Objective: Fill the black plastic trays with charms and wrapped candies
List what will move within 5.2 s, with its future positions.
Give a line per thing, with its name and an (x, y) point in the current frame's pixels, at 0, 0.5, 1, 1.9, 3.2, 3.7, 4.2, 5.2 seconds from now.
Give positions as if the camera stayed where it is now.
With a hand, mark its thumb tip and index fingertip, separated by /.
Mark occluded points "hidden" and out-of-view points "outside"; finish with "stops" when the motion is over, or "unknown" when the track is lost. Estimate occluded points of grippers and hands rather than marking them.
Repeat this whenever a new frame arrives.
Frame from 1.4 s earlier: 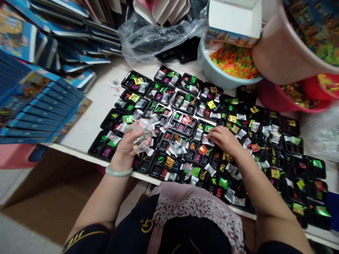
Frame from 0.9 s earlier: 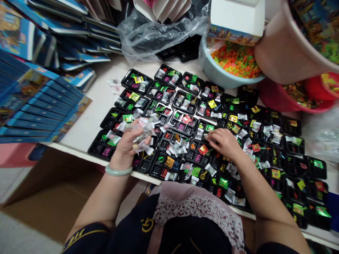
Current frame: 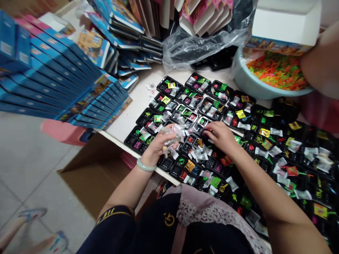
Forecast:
bunch of clear-wrapped candies: (173, 138) (170, 142) (165, 146) hidden (116, 156) (117, 160) (122, 163) (133, 171)
clear-wrapped candy: (203, 131) (192, 129) (181, 123) hidden hidden hidden hidden hidden
left hand: (175, 136)/(178, 128) (170, 141)/(174, 132) (164, 143)/(171, 136) unknown
right hand: (205, 132)/(202, 129) (196, 131)/(193, 128) (186, 127)/(184, 126) (182, 121)/(186, 118) (145, 125)/(141, 124) (143, 142)/(141, 135) (128, 143)/(131, 139) (142, 161)/(142, 159)

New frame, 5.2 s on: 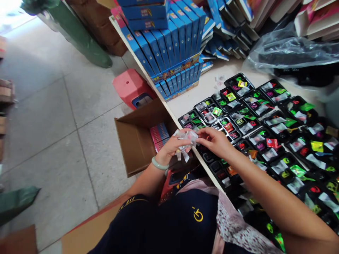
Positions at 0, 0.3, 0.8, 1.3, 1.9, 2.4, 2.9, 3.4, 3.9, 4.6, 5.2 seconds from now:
bunch of clear-wrapped candies: (186, 142) (199, 147) (196, 146) (215, 163) (209, 157) (213, 150) (213, 141) (202, 127) (199, 124) (197, 122) (188, 108)
small clump of wrapped candies: (219, 82) (219, 82) (219, 82) (219, 82) (219, 82) (219, 82) (219, 82) (219, 82) (219, 82) (219, 82) (212, 81)
clear-wrapped candy: hidden hidden hidden (229, 164) (226, 170) (224, 171) (224, 171) (224, 171) (224, 171) (224, 171) hidden
clear-wrapped candy: hidden hidden hidden hidden hidden (230, 142) (219, 129) (218, 125) hidden hidden hidden
left hand: (190, 142)/(192, 133) (209, 150)/(210, 139) (201, 145)/(204, 136) (224, 168)/(227, 156) (216, 160)/(220, 148) (225, 151)/(226, 139) (228, 147)/(227, 143) (211, 123)/(212, 115) (208, 120)/(207, 112) (205, 115)/(206, 110) (193, 99)/(193, 95)
right hand: (198, 137)/(196, 135) (209, 145)/(211, 145) (214, 155)/(215, 153) (231, 171)/(231, 167) (231, 168)/(231, 166) (235, 143)/(232, 142) (221, 132)/(217, 126) (220, 121)/(219, 123) (223, 132)/(213, 128) (220, 118)/(214, 116) (215, 80)/(212, 82)

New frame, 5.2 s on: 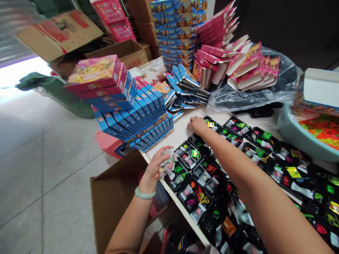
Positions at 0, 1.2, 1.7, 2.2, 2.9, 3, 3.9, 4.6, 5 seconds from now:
bunch of clear-wrapped candies: (168, 164) (160, 163) (160, 163) (176, 167) (197, 191) (194, 194) (210, 211) (217, 213) (214, 213)
small clump of wrapped candies: (189, 128) (197, 121) (234, 132) (317, 155) (288, 179) (283, 185) hidden hidden hidden
left hand: (171, 156)/(172, 148) (160, 156)/(163, 149) (160, 156)/(160, 150) (177, 160)/(180, 151) (199, 184)/(201, 170) (197, 185)/(199, 171) (214, 205)/(214, 188) (221, 206)/(222, 191) (219, 207)/(219, 190)
right hand: (191, 127)/(189, 127) (197, 117)/(194, 115) (188, 115)/(186, 114) (319, 144)/(320, 147) (282, 180)/(278, 179) (278, 182)/(274, 181) (286, 214)/(280, 210) outside/(266, 253) (249, 214)/(240, 203)

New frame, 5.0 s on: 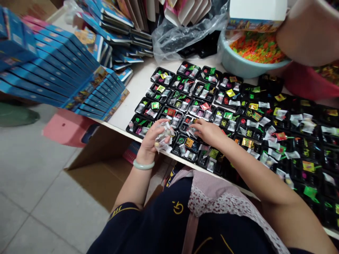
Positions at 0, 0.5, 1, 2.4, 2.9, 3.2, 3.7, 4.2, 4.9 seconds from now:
bunch of clear-wrapped candies: (165, 136) (160, 137) (160, 136) (177, 143) (197, 144) (199, 141) (200, 140) (216, 147) (199, 142)
clear-wrapped candy: hidden hidden hidden (239, 150) (237, 138) (247, 142) (256, 152) (256, 152) hidden
clear-wrapped candy: hidden hidden hidden hidden hidden hidden (285, 146) (236, 167) (233, 172)
left hand: (165, 129)/(168, 121) (159, 129)/(162, 122) (159, 128)/(162, 122) (178, 136)/(181, 127) (200, 136)/(201, 128) (204, 133)/(204, 125) (203, 132)/(205, 125) (221, 140)/(221, 131) (204, 135)/(204, 127)
right hand: (197, 132)/(192, 129) (195, 126)/(193, 127) (195, 129)/(193, 129) (244, 147)/(243, 149) (244, 136)/(242, 136) (254, 140)/(251, 140) (293, 145)/(286, 145) (241, 166)/(237, 166) (229, 148)/(230, 149)

